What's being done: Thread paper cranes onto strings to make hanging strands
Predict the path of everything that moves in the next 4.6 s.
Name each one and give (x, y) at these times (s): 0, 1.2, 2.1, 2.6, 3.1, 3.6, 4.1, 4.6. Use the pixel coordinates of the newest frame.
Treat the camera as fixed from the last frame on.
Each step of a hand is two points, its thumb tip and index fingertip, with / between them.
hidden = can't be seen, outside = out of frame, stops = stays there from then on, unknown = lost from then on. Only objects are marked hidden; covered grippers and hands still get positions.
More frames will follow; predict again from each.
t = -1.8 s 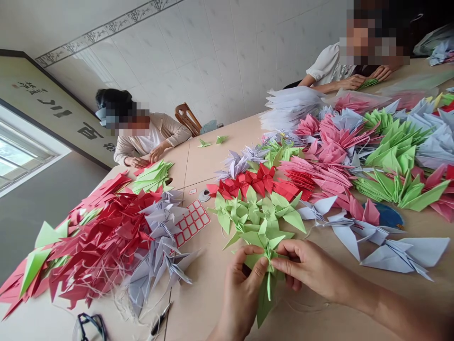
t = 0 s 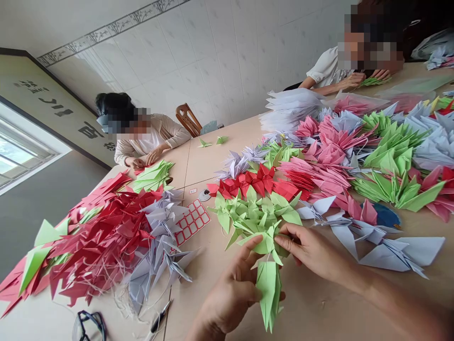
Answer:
strand of green paper cranes: (268, 275) (274, 265) (273, 261) (274, 261) (273, 258) (267, 251) (264, 255) (265, 257)
left hand: (262, 305)/(264, 240) (271, 266)/(262, 248) (271, 274)/(270, 250) (278, 287)/(271, 248) (271, 275)/(269, 248) (257, 259)/(257, 241) (260, 255)/(262, 262) (256, 255)/(255, 260)
right hand: (273, 236)/(282, 248) (275, 249)/(284, 261) (275, 245)/(284, 263) (275, 245)/(277, 256) (277, 245)/(286, 263) (272, 252)/(275, 260) (270, 258)/(268, 260) (274, 250)/(273, 257)

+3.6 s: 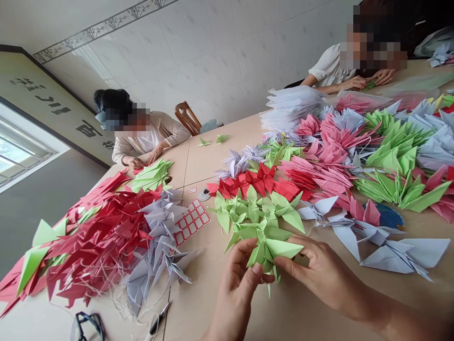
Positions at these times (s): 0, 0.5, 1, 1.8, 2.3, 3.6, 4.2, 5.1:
strand of green paper cranes: (268, 253) (265, 257) (266, 260) (272, 261) (272, 263) (271, 266) (272, 263) (275, 268)
left hand: (258, 262)/(258, 242) (261, 257)/(263, 264) (256, 257)/(256, 262) (272, 269)/(268, 263) (273, 267)/(271, 265) (261, 259)/(260, 268) (270, 267)/(261, 254) (275, 275)/(266, 265)
right hand: (273, 254)/(276, 262) (271, 260)/(269, 263) (275, 253)/(275, 260) (274, 252)/(267, 255) (274, 257)/(273, 263) (271, 269)/(285, 282) (275, 260)/(273, 261) (274, 264)/(282, 286)

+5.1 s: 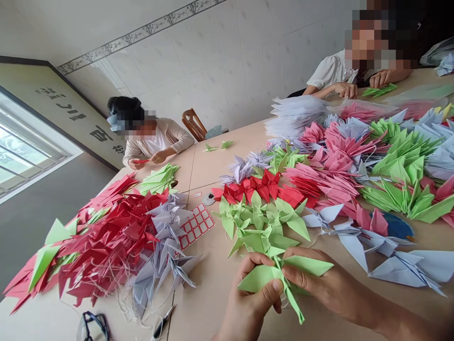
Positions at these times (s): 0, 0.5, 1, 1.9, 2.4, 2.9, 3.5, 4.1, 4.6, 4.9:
strand of green paper cranes: (280, 273) (279, 274) (276, 268) (278, 273) (274, 268) (275, 266) (278, 275) (275, 264) (275, 265) (275, 275)
left hand: (280, 280)/(271, 270) (271, 269)/(269, 275) (273, 273)/(264, 257) (271, 269)/(271, 278) (266, 266)/(263, 257) (275, 276)/(265, 252) (272, 273)/(266, 252) (272, 272)/(263, 248) (270, 272)/(260, 244) (266, 272)/(258, 244)
right hand: (279, 268)/(287, 291) (281, 266)/(275, 265) (279, 269)/(280, 284) (278, 271)/(276, 277) (276, 274)/(263, 270) (279, 264)/(276, 277) (279, 268)/(282, 284) (278, 267)/(264, 268) (280, 268)/(264, 277) (278, 278)/(278, 294)

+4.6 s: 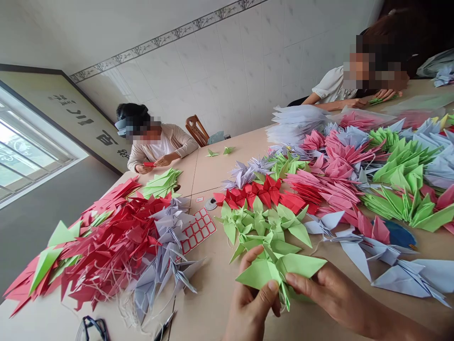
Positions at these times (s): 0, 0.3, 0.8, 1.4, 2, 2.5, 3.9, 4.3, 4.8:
strand of green paper cranes: (277, 270) (278, 280) (275, 275) (276, 270) (275, 267) (275, 262) (274, 259) (271, 257) (272, 255)
left hand: (272, 278)/(262, 249) (268, 277)/(260, 249) (261, 271)/(251, 244) (269, 274)/(257, 246) (249, 259)/(252, 259) (250, 258)/(250, 258) (243, 256)/(240, 255) (240, 253)/(234, 250) (239, 252)/(235, 251)
right hand: (282, 273)/(267, 282) (280, 282)/(281, 299) (281, 278)/(271, 287) (282, 270)/(275, 282) (288, 258)/(295, 275) (300, 238)/(307, 257) (302, 235)/(304, 249) (301, 233)/(309, 250) (303, 231)/(308, 247)

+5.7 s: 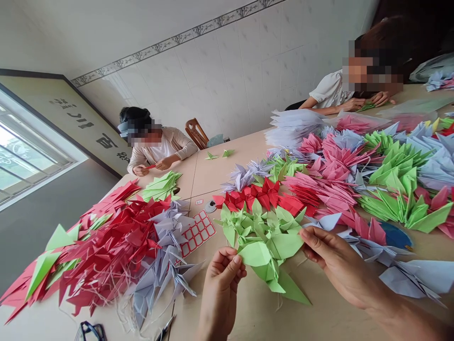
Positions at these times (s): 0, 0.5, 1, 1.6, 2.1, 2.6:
strand of green paper cranes: (270, 257) (270, 257) (274, 258) (270, 261) (271, 264) (271, 269)
left hand: (241, 255)/(236, 256) (237, 253)/(233, 253) (241, 250)/(240, 251) (243, 251)/(241, 248) (244, 255)/(245, 253) (246, 256)/(244, 255)
right hand: (300, 232)/(304, 248) (301, 231)/(306, 248) (297, 229)/(306, 249) (293, 239)/(307, 259) (290, 241)/(292, 240) (287, 250)/(284, 250)

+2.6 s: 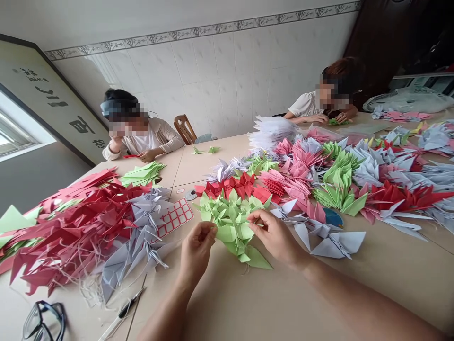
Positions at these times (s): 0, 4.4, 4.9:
strand of green paper cranes: (236, 238) (242, 234) (246, 236)

